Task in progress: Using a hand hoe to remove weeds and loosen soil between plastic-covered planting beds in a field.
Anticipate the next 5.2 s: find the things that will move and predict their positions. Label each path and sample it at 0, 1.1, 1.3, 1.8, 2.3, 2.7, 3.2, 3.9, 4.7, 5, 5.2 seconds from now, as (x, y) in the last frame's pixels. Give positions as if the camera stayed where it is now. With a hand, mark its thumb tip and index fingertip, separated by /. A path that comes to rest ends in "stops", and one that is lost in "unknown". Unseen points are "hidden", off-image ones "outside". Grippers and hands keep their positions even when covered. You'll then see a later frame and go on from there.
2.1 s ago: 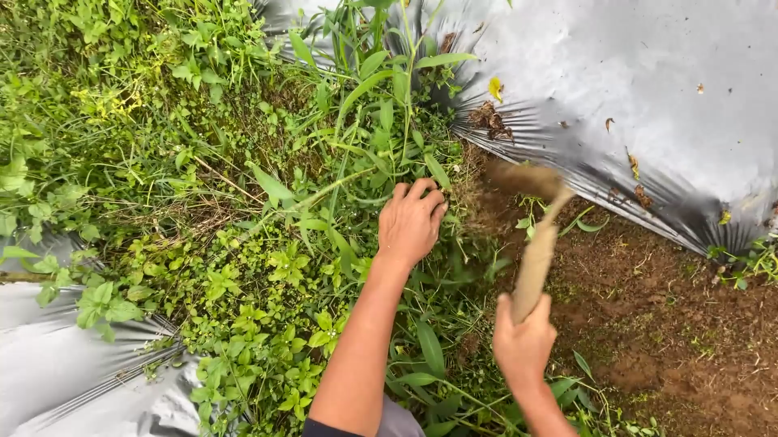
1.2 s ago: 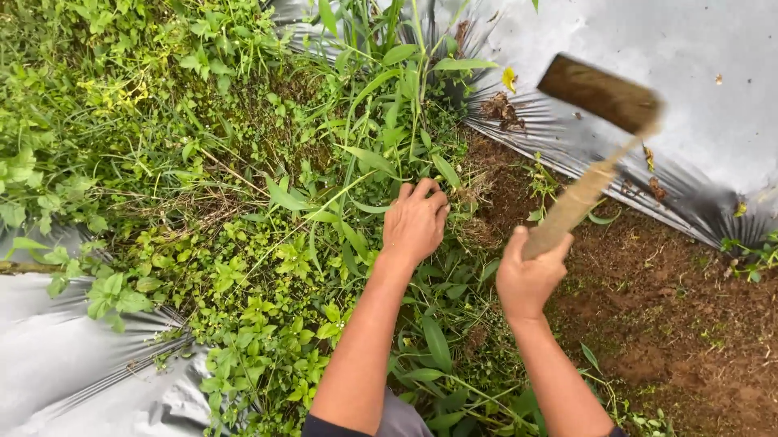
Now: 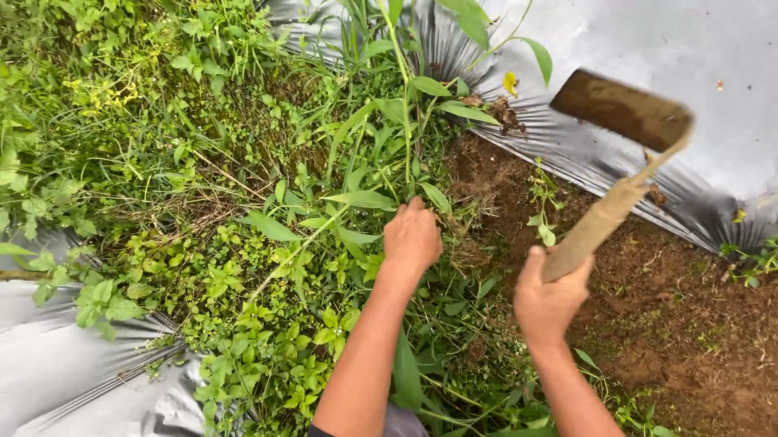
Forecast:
hand hoe with wooden handle: (621, 198) (554, 210) (524, 188) (500, 174) (498, 186) (477, 214) (480, 215) (523, 228) (553, 174) (543, 167) (467, 195)
tall weed stalk with long leaves: (410, 109) (412, 115) (410, 119) (425, 109) (467, 88) (475, 75) (531, 173) (399, 283) (254, 131) (253, 118) (255, 114)
left hand: (415, 243)/(426, 243) (422, 232)/(424, 239) (420, 240)/(423, 241) (412, 256)/(407, 255) (423, 267)/(419, 270) (457, 192)/(453, 187) (418, 193)/(397, 159) (396, 204)/(409, 202) (422, 212)/(417, 210) (418, 220)/(412, 218) (413, 232)/(410, 230)
right hand: (531, 250)/(543, 250) (513, 277)/(525, 279) (494, 253)/(507, 249) (485, 251)/(494, 242) (483, 264)/(493, 257) (474, 285)/(484, 280) (479, 284)/(485, 280) (480, 278)/(492, 277) (487, 225)/(503, 218) (490, 229)/(502, 216) (469, 260)/(484, 243)

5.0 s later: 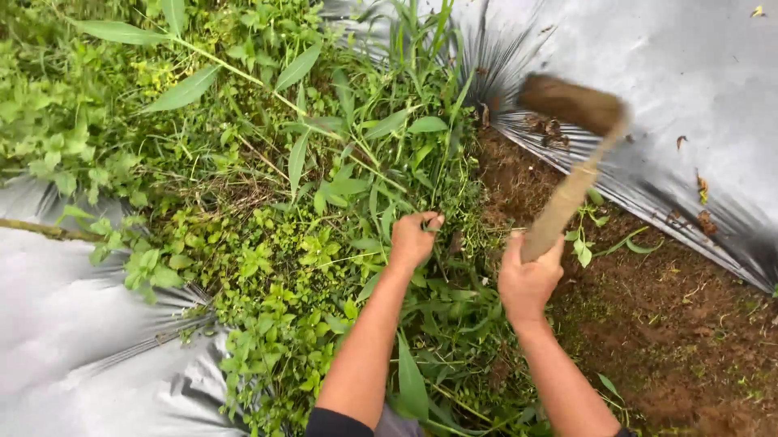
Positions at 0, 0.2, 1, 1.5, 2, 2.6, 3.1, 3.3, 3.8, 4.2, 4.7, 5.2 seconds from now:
hand hoe with wooden handle: (580, 182) (497, 203) (485, 222) (489, 253) (492, 244) (505, 264) (593, 272) (552, 269) (563, 246) (501, 297) (563, 275) (559, 283)
tall weed stalk with long leaves: (295, 109) (298, 106) (317, 106) (299, 111) (295, 131) (299, 123) (314, 129) (315, 135) (303, 142) stops
left hand: (444, 223)/(439, 220) (438, 234)/(435, 232) (438, 226)/(435, 216) (423, 229)/(462, 181) (419, 230)/(439, 192) (421, 247)/(424, 240) (421, 260)/(431, 256) (428, 261)/(432, 261) (459, 262)/(468, 254) (443, 272)/(457, 263) (441, 270)/(454, 260) (434, 266)/(455, 257)
right hand: (517, 239)/(531, 227) (492, 268)/(510, 252) (472, 288)/(483, 277) (471, 317)/(477, 314) (476, 309)/(484, 307) (492, 326)/(500, 326) (541, 316)/(557, 324) (530, 329)/(538, 331) (530, 303)/(540, 307) (498, 361)/(506, 356) (532, 331)/(541, 336) (528, 335)/(538, 340)

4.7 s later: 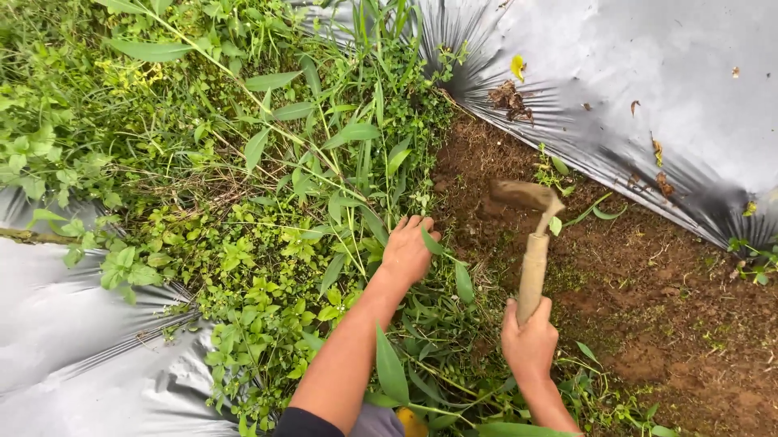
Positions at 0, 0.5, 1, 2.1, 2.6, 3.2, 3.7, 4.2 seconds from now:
hand hoe with wooden handle: (536, 248) (533, 257) (512, 277) (517, 247) (503, 245) (511, 260) (495, 271) (487, 289)
left hand: (420, 252)/(433, 242) (413, 249)/(433, 239) (432, 243)/(477, 218) (418, 261)/(416, 258) (415, 255)/(441, 236) (411, 256)/(440, 235) (423, 261)/(450, 244) (398, 273)/(423, 249)
right hand: (510, 304)/(518, 309) (507, 309)/(516, 313) (502, 332)/(514, 336) (500, 306)/(508, 306) (492, 304)/(504, 300) (502, 314)/(510, 314) (497, 331)/(505, 324) (481, 347)/(487, 343)

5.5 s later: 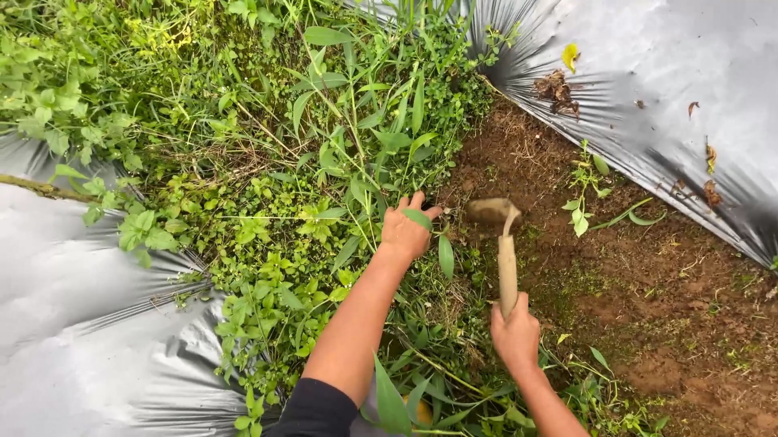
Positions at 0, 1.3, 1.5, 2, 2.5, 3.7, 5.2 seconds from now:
hand hoe with wooden handle: (507, 248) (512, 195) (503, 191) (474, 234) (530, 205) (455, 271) (458, 291)
tall weed stalk with long leaves: (319, 91) (322, 95) (323, 93) (331, 91) (325, 94) (308, 104) (300, 110)
left hand: (423, 234)/(438, 212) (427, 231)/(430, 213) (425, 231)/(432, 214) (447, 234)/(458, 209) (414, 239)/(433, 206) (415, 248)/(434, 210) (417, 248)/(432, 225)
right hand: (495, 308)/(503, 303) (486, 254)/(498, 249) (480, 254)/(494, 249) (459, 298)/(472, 289) (493, 262)/(507, 261) (446, 331)/(454, 322) (464, 354)/(471, 345)

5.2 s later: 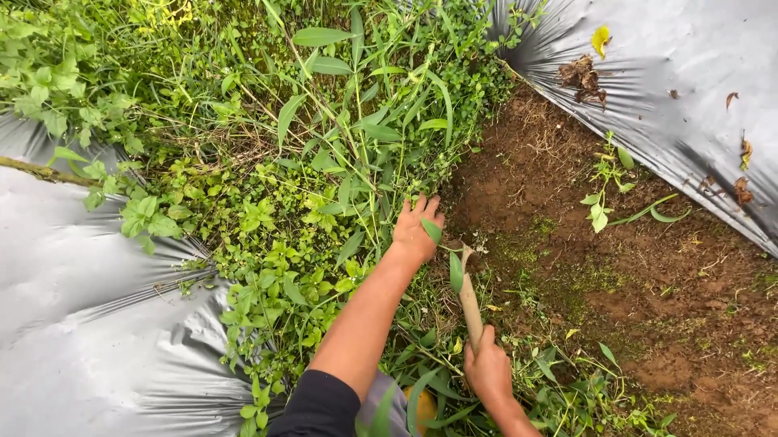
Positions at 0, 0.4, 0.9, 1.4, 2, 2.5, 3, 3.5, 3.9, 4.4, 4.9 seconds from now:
hand hoe with wooden handle: (466, 283) (520, 245) (529, 250) (515, 280) (493, 259) (492, 258) (487, 196) (456, 218) (484, 218) (475, 273) (480, 283)
left hand: (425, 239)/(441, 216) (425, 242)/(438, 219) (422, 242)/(439, 220) (422, 243)/(439, 224) (417, 238)/(433, 218) (414, 234)/(420, 214) (412, 229)/(418, 211) (413, 232)/(416, 208) (413, 231)/(416, 209) (405, 232)/(421, 206) (459, 229)/(449, 211)
right hand: (470, 347)/(478, 337) (507, 301)/(518, 300) (508, 306)/(516, 304) (502, 337)/(509, 335) (490, 321)/(497, 313) (482, 317)/(492, 311) (472, 256)/(487, 252) (462, 283)/(480, 264) (471, 276)/(486, 271) (470, 331)/(479, 326) (465, 343)/(472, 342)

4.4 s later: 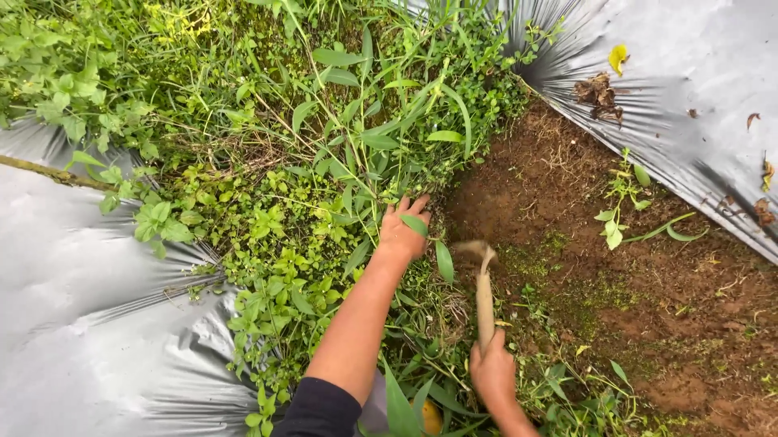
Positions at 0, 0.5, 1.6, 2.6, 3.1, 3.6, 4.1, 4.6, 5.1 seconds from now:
hand hoe with wooden handle: (484, 285) (489, 296) (663, 295) (534, 242) (499, 244) (568, 183) (548, 148) (534, 130) (536, 124)
tall weed stalk with long leaves: (320, 100) (315, 106) (293, 137) stops
small pale-leaved weed sprig: (620, 199) (620, 199) (591, 245) hidden hidden hidden hidden hidden hidden
left hand: (415, 243)/(431, 217) (469, 241)/(459, 223) (584, 232)/(584, 248) (538, 164)/(529, 170) (511, 125)/(508, 116) (484, 127)/(461, 123) (462, 139)/(468, 134) (458, 141)/(462, 134) (450, 140)/(455, 132)
right hand: (478, 345)/(487, 340) (473, 357)/(480, 356) (582, 327)/(590, 327) (497, 298)/(500, 300) (464, 295)/(473, 299) (495, 228)/(507, 235) (498, 212)/(506, 210) (488, 195)/(495, 194) (485, 191)/(497, 194)

